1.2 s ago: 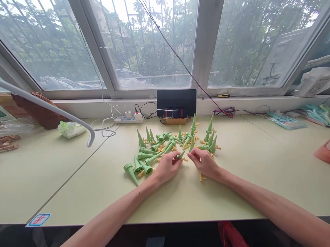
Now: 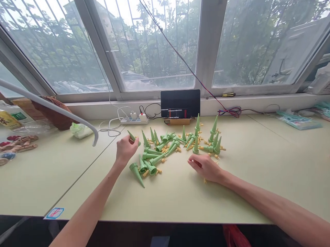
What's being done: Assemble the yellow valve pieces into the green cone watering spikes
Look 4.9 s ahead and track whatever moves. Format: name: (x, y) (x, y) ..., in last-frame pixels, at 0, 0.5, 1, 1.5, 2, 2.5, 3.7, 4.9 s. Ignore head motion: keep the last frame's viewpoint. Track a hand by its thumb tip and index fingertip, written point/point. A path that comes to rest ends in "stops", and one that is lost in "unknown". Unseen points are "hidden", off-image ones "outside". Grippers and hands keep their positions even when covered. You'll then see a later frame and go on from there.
green cone watering spike: (133, 138) (140, 142) stops
green cone watering spike: (137, 174) (137, 174) (137, 174) (137, 174) (137, 174) (137, 174) (134, 171) (147, 150)
left hand: (139, 139)/(136, 144) (145, 147)/(143, 149) (142, 149)/(145, 148) (141, 148)/(141, 144) (139, 144)/(140, 143) (138, 154)/(138, 156) (134, 171)/(138, 169) (152, 154)/(154, 153)
right hand: (190, 161)/(191, 166) (191, 162)/(192, 168) (191, 162)/(193, 169) (192, 160)/(195, 168) (193, 161)/(196, 168) (199, 156)/(201, 162) (192, 172)/(190, 171) (167, 136)/(166, 135)

